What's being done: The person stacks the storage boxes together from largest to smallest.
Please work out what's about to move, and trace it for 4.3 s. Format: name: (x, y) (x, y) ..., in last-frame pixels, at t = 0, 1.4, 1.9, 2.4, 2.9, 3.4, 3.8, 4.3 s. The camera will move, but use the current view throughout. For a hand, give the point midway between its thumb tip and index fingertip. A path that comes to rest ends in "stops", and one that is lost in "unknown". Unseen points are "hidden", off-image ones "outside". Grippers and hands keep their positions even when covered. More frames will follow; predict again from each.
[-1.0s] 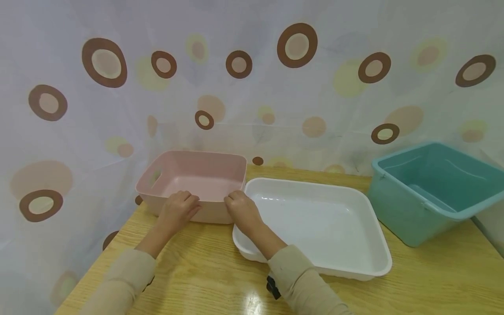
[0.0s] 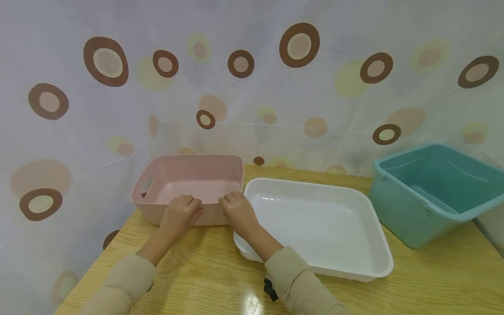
pink storage box: (190, 189) (189, 190) (189, 190) (189, 191) (188, 191) (187, 180) (188, 176) (186, 170)
left hand: (209, 205) (173, 205) (168, 204) (162, 207) (160, 208) (158, 199) (157, 195) (154, 190)
right hand: (232, 201) (229, 199) (231, 200) (234, 201) (235, 200) (236, 193) (238, 188) (237, 183)

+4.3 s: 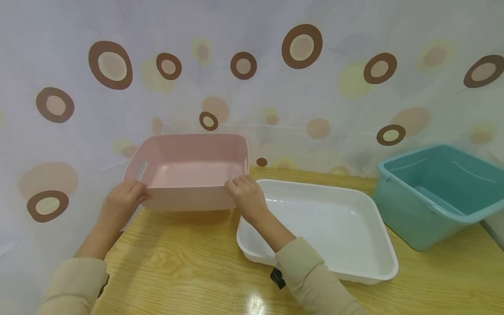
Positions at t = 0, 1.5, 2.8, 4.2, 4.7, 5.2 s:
pink storage box: (190, 171) (219, 169) (256, 172) (297, 183) (309, 187) (319, 192)
left hand: (158, 191) (184, 184) (220, 187) (256, 199) (267, 202) (276, 205)
right hand: (240, 184) (269, 185) (307, 192) (346, 208) (362, 214) (372, 220)

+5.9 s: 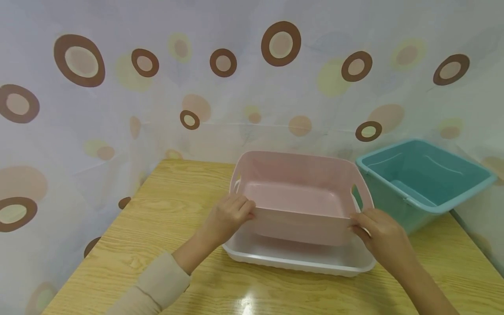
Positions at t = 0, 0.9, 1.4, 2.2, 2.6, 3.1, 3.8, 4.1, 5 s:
pink storage box: (300, 197) (298, 207) (296, 210) stops
left hand: (260, 210) (260, 220) (259, 223) (258, 225) (259, 226) (260, 227) (259, 228) (261, 226) (277, 218)
right hand: (352, 222) (349, 231) (346, 234) (343, 235) (343, 236) (343, 238) (343, 239) (343, 239) (373, 239)

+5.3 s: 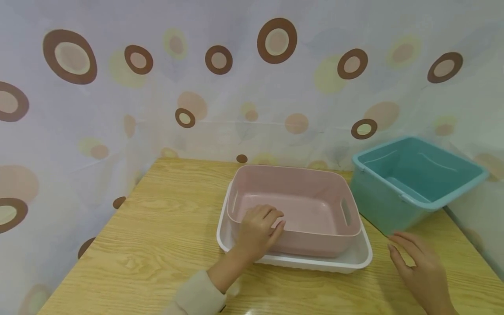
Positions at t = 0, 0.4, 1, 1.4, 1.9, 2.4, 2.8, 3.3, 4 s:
left hand: (288, 217) (304, 215) (327, 215) (340, 215) (354, 211) (381, 212) (395, 211) (407, 214) (413, 221)
right hand: (390, 239) (418, 242) (436, 243) (439, 240) (447, 233) (456, 215) (453, 201) (449, 199) (441, 199)

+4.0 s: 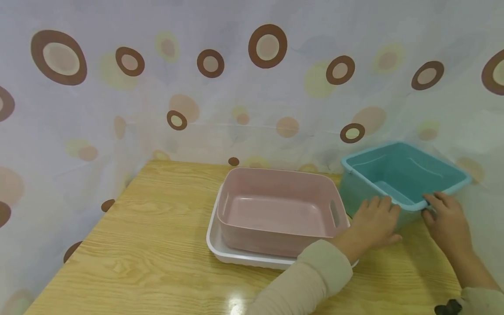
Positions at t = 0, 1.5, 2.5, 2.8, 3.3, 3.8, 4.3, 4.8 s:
teal storage box: (402, 185) (413, 194) (418, 204) (420, 206) stops
left hand: (398, 222) (386, 212) (368, 205) (366, 204) (365, 203) (364, 202) (370, 201) (377, 204)
right hand: (424, 201) (405, 203) (421, 212) (432, 217) (451, 225) (453, 230) (447, 229) (446, 231)

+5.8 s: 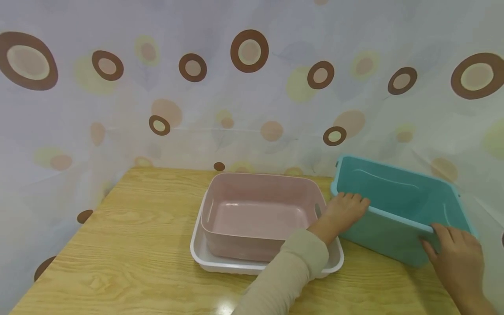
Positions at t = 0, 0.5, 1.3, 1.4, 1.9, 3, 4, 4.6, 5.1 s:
teal storage box: (400, 209) (403, 213) (413, 207) (415, 207) (420, 205) (427, 198) (420, 190) (413, 183) (407, 182)
left hand: (361, 207) (363, 207) (366, 197) (368, 197) (371, 194) (380, 184) (375, 174) (371, 169) (365, 166)
right hand: (428, 230) (435, 233) (447, 227) (450, 226) (457, 225) (471, 216) unknown

